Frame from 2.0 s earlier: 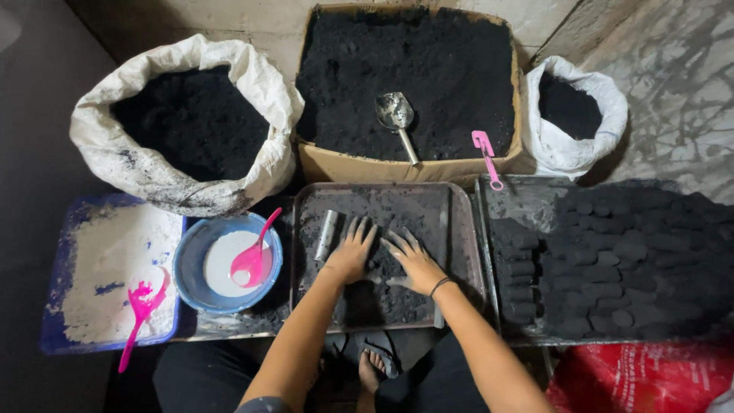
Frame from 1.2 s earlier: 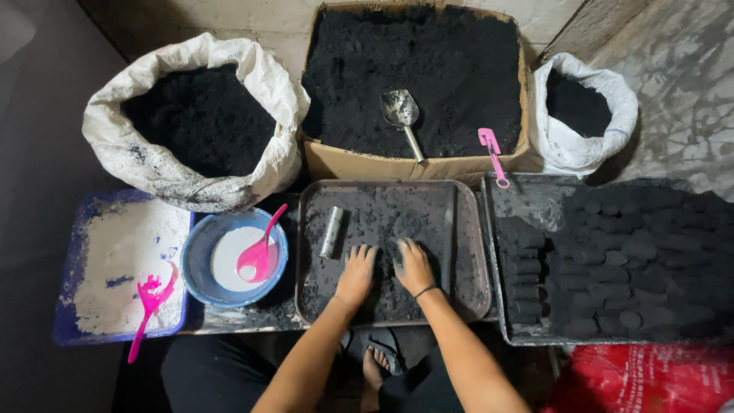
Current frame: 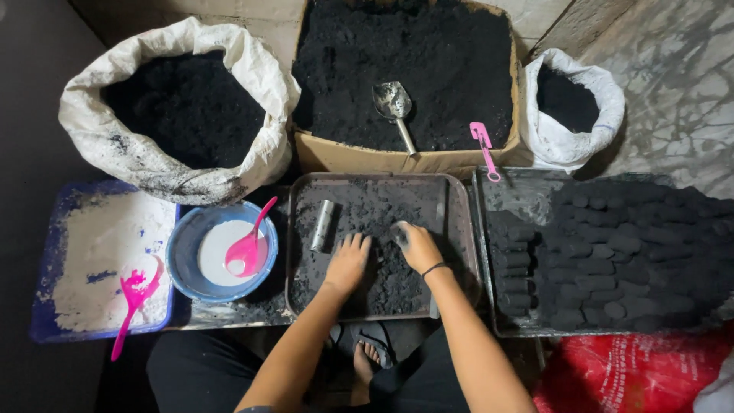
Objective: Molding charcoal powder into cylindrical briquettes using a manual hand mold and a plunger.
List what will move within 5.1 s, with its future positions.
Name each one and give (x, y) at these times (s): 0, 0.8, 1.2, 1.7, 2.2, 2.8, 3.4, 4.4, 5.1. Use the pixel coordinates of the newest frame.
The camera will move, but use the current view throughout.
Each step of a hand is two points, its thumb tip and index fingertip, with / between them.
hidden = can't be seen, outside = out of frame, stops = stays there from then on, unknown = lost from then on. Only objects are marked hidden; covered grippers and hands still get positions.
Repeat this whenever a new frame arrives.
left hand: (360, 254)/(367, 239) (356, 253)/(357, 248) (359, 249)/(364, 240) (372, 234)/(353, 221) (361, 240)/(358, 226) (366, 241)/(370, 225) (360, 279)/(368, 224) (367, 245)/(369, 234) (363, 241)/(364, 227)
right hand: (396, 238)/(397, 225) (391, 238)/(396, 225) (395, 239)/(397, 229) (391, 247)/(395, 224) (403, 233)/(403, 231) (392, 240)/(394, 235) (369, 252)/(402, 224) (391, 235)/(393, 221) (400, 235)/(398, 225)

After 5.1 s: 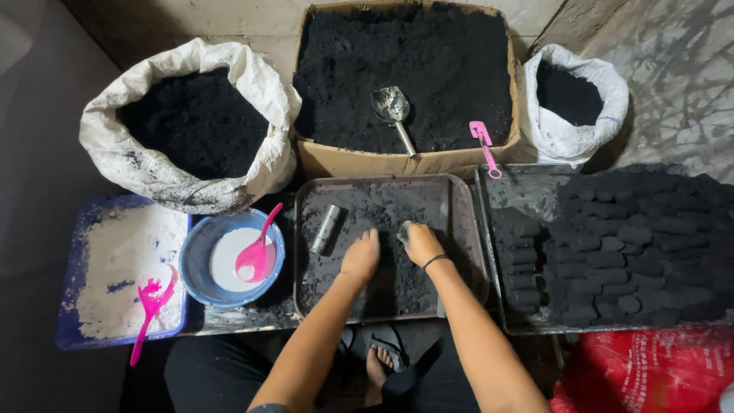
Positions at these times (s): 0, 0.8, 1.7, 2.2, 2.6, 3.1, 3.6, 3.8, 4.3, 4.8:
short metal tube mold: (326, 229) (326, 229) (326, 229) (326, 229) (326, 229) (326, 229) (326, 229) (326, 229) (326, 224) (359, 223)
left hand: (369, 246)/(370, 232) (384, 236)/(376, 234) (385, 247)/(383, 229) (385, 251)/(387, 228) (378, 285)/(371, 231) (361, 266)/(373, 223) (376, 258)/(382, 229) (380, 252)/(385, 224) (324, 241)/(324, 213) (370, 234)/(354, 212)
right hand: (405, 238)/(403, 229) (413, 243)/(410, 228) (413, 239)/(407, 231) (406, 237)/(401, 234) (399, 268)/(408, 233) (387, 268)/(402, 219) (398, 263)/(394, 237) (405, 256)/(403, 231) (391, 261)/(409, 221) (390, 262)/(391, 239)

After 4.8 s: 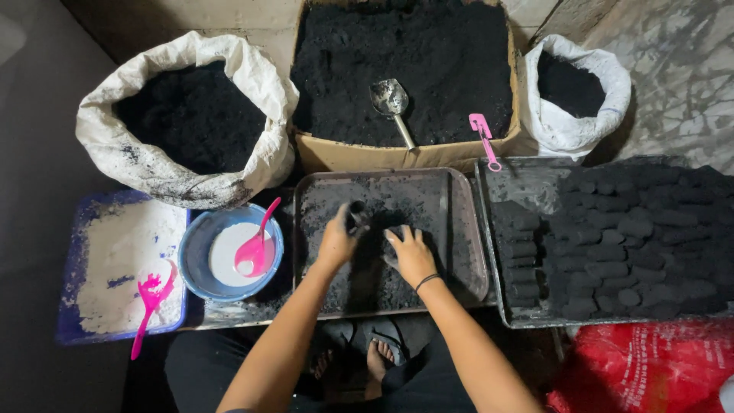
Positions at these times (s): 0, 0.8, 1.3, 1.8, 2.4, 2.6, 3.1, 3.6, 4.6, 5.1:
short metal tube mold: (356, 218) (372, 223) (370, 227) (375, 224) (374, 224) (372, 225) (372, 226) (375, 224) (371, 226) (369, 227)
long dark gray plunger rod: (448, 237) (448, 237) (448, 237) (448, 237) (448, 237) (448, 237) (448, 237) (442, 242) (441, 182) (399, 184)
left hand: (366, 229)/(350, 207) (373, 234)/(370, 211) (375, 236)/(372, 214) (373, 235)/(371, 215) (374, 230)/(371, 212) (372, 229)/(369, 212) (370, 230)/(364, 211) (376, 235)/(375, 209) stops
right hand: (387, 257)/(388, 234) (386, 219)/(394, 199) (383, 228)/(382, 197) (390, 221)/(386, 195) (406, 261)/(403, 252) (394, 240)/(397, 229) (375, 229)/(376, 205) (455, 286)/(435, 272) (450, 180)/(462, 174) (400, 182)/(411, 194)

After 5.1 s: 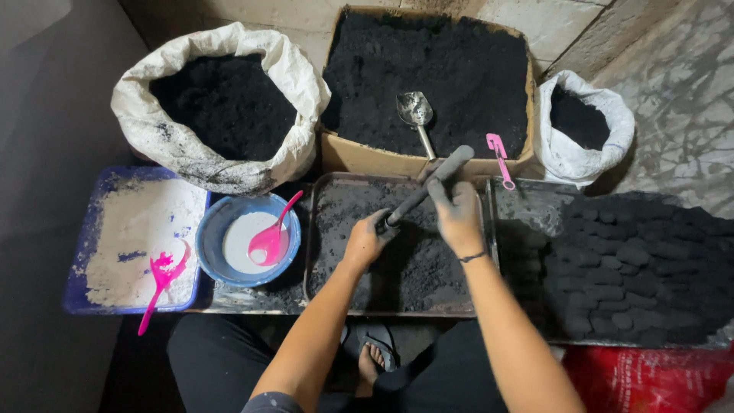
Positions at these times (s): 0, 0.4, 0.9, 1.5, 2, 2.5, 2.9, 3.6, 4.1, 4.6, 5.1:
long dark gray plunger rod: (431, 186) (431, 170) (407, 163) (432, 158) (434, 195) (423, 167) (418, 148) (440, 185) (410, 185) (400, 158) (419, 180)
left hand: (393, 229)/(391, 211) (400, 231)/(396, 213) (407, 223)/(400, 214) (403, 229)/(395, 215) (402, 230)/(394, 214) (403, 228)/(397, 220) (402, 225)/(397, 220) (392, 230)/(385, 213) (391, 231)/(386, 214) (391, 230)/(385, 215) (383, 230)/(378, 208)
right hand: (431, 184)/(438, 197) (417, 169)/(420, 193) (388, 188)/(393, 209) (415, 166)/(419, 186) (414, 196)/(420, 216) (401, 185)/(410, 204) (398, 181)/(407, 198) (414, 164)/(420, 189) (391, 175)/(397, 200) (386, 177)/(391, 201) (401, 174)/(400, 195)

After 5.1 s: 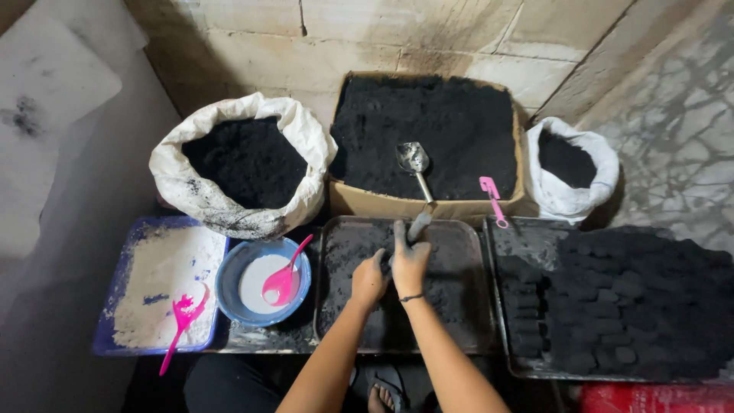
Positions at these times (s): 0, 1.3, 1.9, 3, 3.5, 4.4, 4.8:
long dark gray plunger rod: (412, 236) (407, 250) (433, 251) (406, 240) (417, 231) (409, 233) (401, 232)
right hand: (401, 222)/(402, 240) (387, 234)/(391, 255) (420, 232)/(424, 256) (393, 228)/(400, 251) (404, 221)/(406, 237) (392, 228)/(401, 244) (386, 225)/(403, 244)

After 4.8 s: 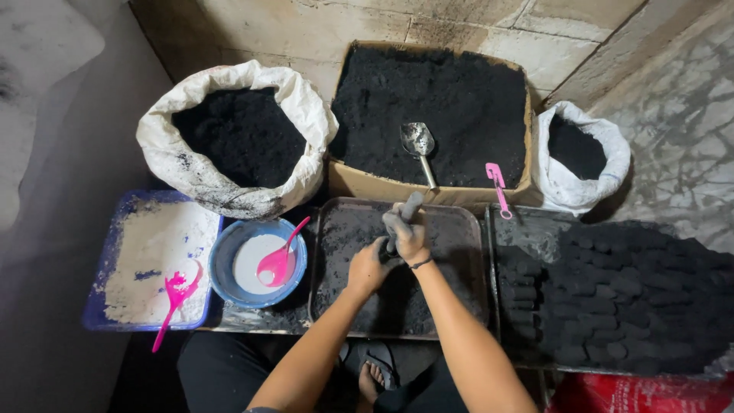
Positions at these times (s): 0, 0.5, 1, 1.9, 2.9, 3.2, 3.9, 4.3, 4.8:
long dark gray plunger rod: (403, 220) (427, 222) (402, 241) (418, 230) (427, 234) (429, 230) (430, 224) (421, 224) (419, 218)
right hand: (387, 212)/(404, 232) (409, 207)/(422, 228) (382, 231)/(398, 253) (399, 221)/(407, 240) (411, 222)/(420, 242) (413, 218)/(421, 241) (412, 208)/(421, 226) (404, 212)/(414, 232) (403, 205)/(410, 227)

